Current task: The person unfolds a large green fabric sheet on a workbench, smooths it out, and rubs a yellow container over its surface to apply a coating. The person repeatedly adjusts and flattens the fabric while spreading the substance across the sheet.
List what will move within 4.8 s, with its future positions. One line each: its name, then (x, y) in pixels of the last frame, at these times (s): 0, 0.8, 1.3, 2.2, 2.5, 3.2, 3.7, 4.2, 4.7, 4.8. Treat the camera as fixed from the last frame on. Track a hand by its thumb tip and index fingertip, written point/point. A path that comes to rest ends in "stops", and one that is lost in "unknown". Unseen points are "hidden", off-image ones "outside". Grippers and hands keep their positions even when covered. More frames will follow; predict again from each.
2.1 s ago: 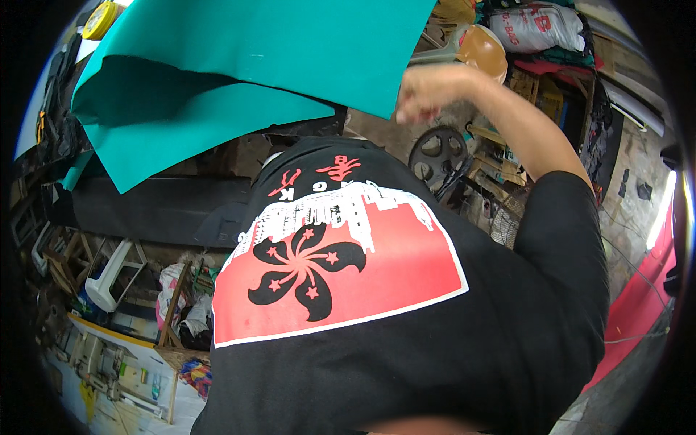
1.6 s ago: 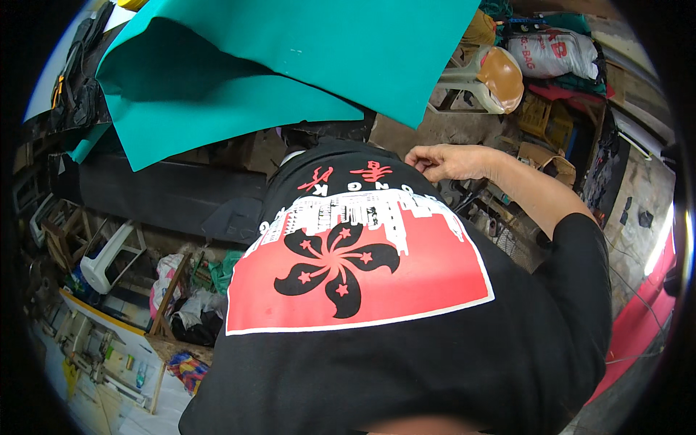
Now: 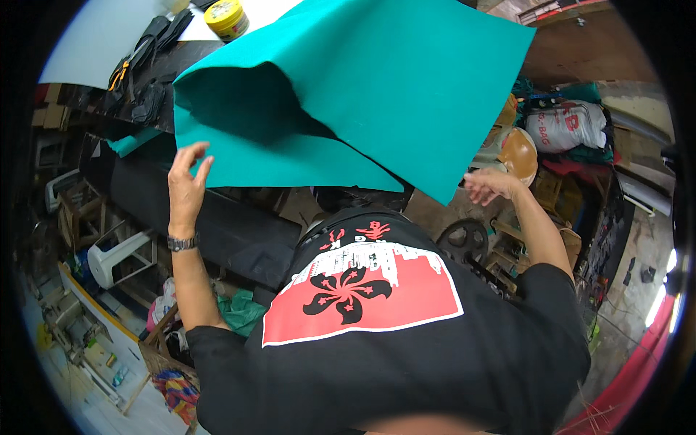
large green fabric sheet: (348, 98) (372, 88) (371, 96) (364, 93) (366, 93) (377, 79) (381, 81) (369, 87) (392, 88) (387, 85)
left hand: (212, 160)/(206, 144) (223, 81)/(227, 59) (281, 122)/(273, 88) unknown
right hand: (465, 174)/(470, 190) (463, 123)/(453, 130) (447, 123)/(441, 124) (436, 135)/(434, 134) (435, 136)/(432, 135) (423, 133)/(427, 139) (425, 133)/(428, 139) (447, 136)/(446, 137) (568, 69)/(551, 70) (560, 57)/(545, 61)

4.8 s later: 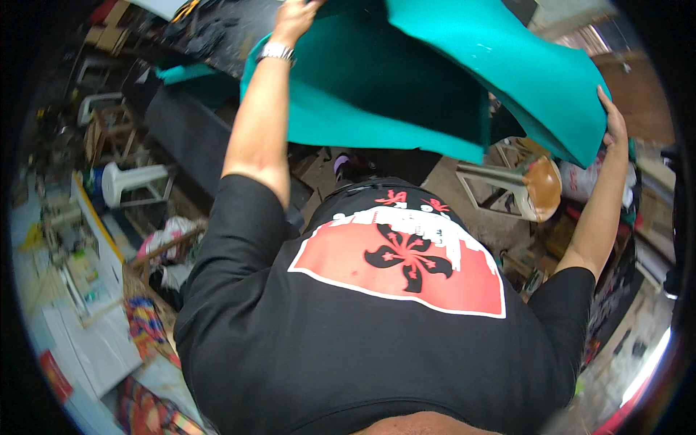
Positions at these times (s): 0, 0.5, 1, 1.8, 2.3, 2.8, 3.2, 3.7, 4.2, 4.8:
large green fabric sheet: (424, 71) (416, 76) (415, 79) (406, 97) (406, 101) (415, 104) (439, 88) (535, 114) (558, 134) (522, 128)
left hand: (318, 5)/outside (336, 41)/(342, 26) (357, 68)/(358, 50) (362, 83)/(361, 60) (361, 81)/(361, 59) (359, 81)/(362, 61) (374, 73)/(382, 56) (461, 125)/(465, 112) (499, 191)/(514, 144) (455, 177)/(453, 159)
right hand: (595, 86)/(582, 91) (533, 92)/(540, 108) (446, 124)/(428, 97) (326, 225)/(293, 204) (449, 151)/(435, 158) (489, 165)/(476, 173) (564, 159)/(559, 155) unknown

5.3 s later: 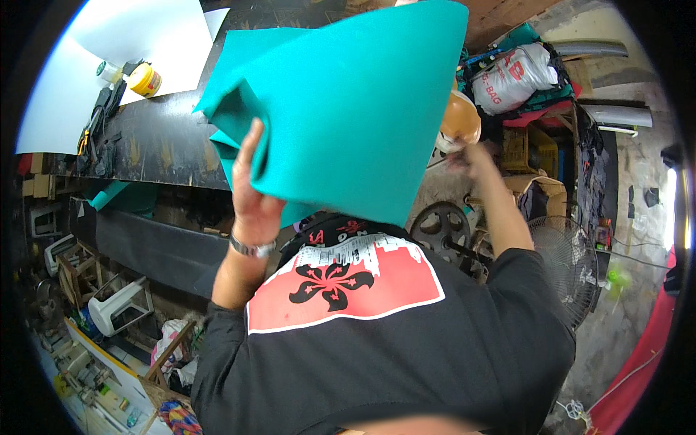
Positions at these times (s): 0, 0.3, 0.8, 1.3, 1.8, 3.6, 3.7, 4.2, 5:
large green fabric sheet: (343, 114) (317, 96) (190, 173) (219, 195) (222, 194) (324, 152) (332, 136) (369, 160) (276, 122)
left hand: (247, 131)/(279, 114) (186, 100)/(211, 82) (104, 223)/(115, 199) (108, 324)/(107, 303) (146, 355)/(140, 340) (215, 173)/(186, 143) (224, 156)/(197, 119) (309, 194)/(283, 181) (150, 197)/(143, 186)
right hand: (456, 130)/(449, 141) (355, 160)/(323, 178) (311, 181)/(305, 175) (357, 158)/(356, 161) (400, 104)/(403, 107) (500, 70)/(495, 64) (519, 80)/(515, 73) (545, 63)/(540, 60) outside

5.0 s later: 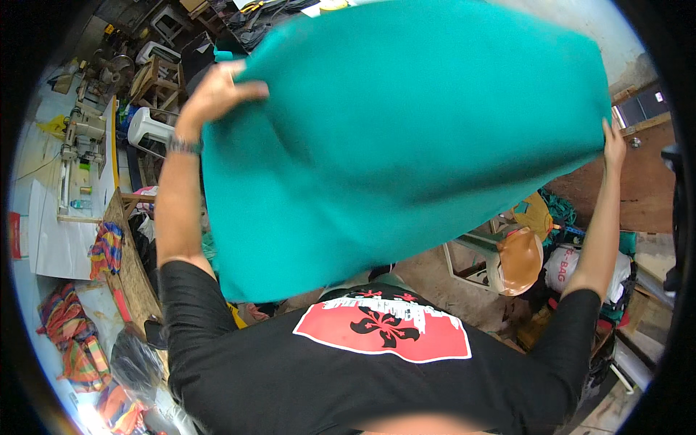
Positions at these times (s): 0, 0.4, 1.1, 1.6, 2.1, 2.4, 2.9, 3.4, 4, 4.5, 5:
large green fabric sheet: (397, 136) (372, 135) (385, 140) (385, 136) (377, 129) stops
yellow tub of adhesive: (334, 5) (334, 5) (334, 5) (334, 5) (334, 5) (328, 17) (332, 60) (344, 75) (351, 74) (351, 75) (345, 72)
yellow tub lid: hidden (332, 5) (332, 5) (332, 5) (332, 5) (328, 9) (335, 60) (343, 71) (359, 52) (368, 20) (335, 30)
left hand: (264, 91)/(266, 79) (280, 82)/(270, 65) (321, 167)/(324, 123) (340, 229)/(347, 191) (338, 121)/(337, 106) (345, 98)/(331, 76) (352, 98)/(324, 70) (367, 98)/(336, 76) (372, 99)/(340, 72) (372, 101)/(340, 75) (368, 96)/(326, 71)
right hand: (605, 118)/(608, 113) (406, 137)/(421, 117) (512, 152)/(535, 163) (444, 104)/(458, 78) (369, 67)/(379, 53) (321, 24)/(332, 1) (324, 84)/(338, 52) (345, 94)/(339, 66) (359, 57)/(348, 64) (380, 6)/(358, 18) (345, 30)/(350, 28)

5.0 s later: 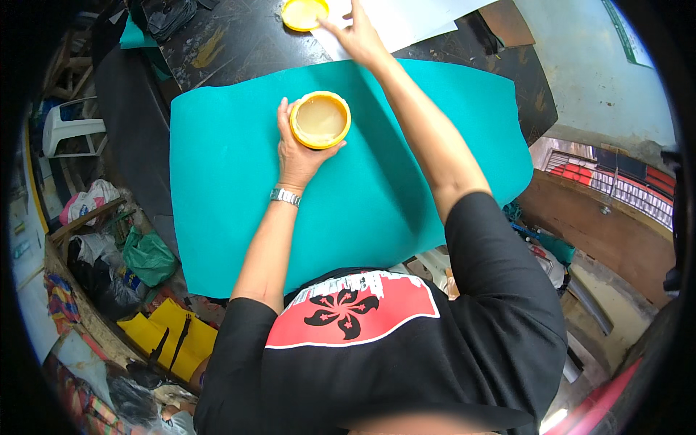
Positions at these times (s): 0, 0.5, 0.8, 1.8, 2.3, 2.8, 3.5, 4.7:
yellow tub of adhesive: (320, 121) (359, 114) (489, 115) (528, 96) stops
left hand: (343, 143)/(285, 100) (317, 156)/(281, 108) (324, 162)/(314, 118) (308, 181)/(305, 139) (305, 193)/(301, 151) unknown
right hand: (325, 24)/(330, 11) (342, 138)/(380, 73) (474, 111)/(527, 99) (533, 73)/(532, 88) (528, 81)/(494, 87) (455, 75)/(476, 62) (444, 79)/(461, 54) (343, 104)/(366, 70)

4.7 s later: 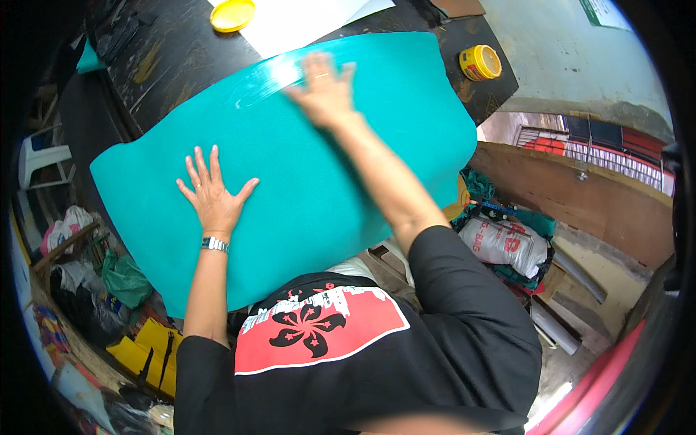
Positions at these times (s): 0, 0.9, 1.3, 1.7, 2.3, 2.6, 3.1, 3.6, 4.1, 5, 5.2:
left hand: (257, 181)/(214, 146) (251, 163)/(214, 136) (215, 139)/(206, 131) (212, 139)/(202, 131) (211, 140)/(203, 132) (214, 136)/(202, 127) (233, 159)/(204, 141) (236, 160)/(202, 143) (245, 156)/(211, 136) (259, 194)/(222, 166) (260, 195)/(221, 167)
right hand: (279, 96)/(301, 60) (337, 86)/(333, 69) (369, 99)/(358, 97) (344, 105)/(344, 96) (199, 204)/(167, 173) (203, 220)/(156, 212) (501, 62)/(500, 67) (497, 48)/(505, 68) (273, 82)/(264, 81) (178, 143)/(196, 90) (161, 162)/(168, 113)

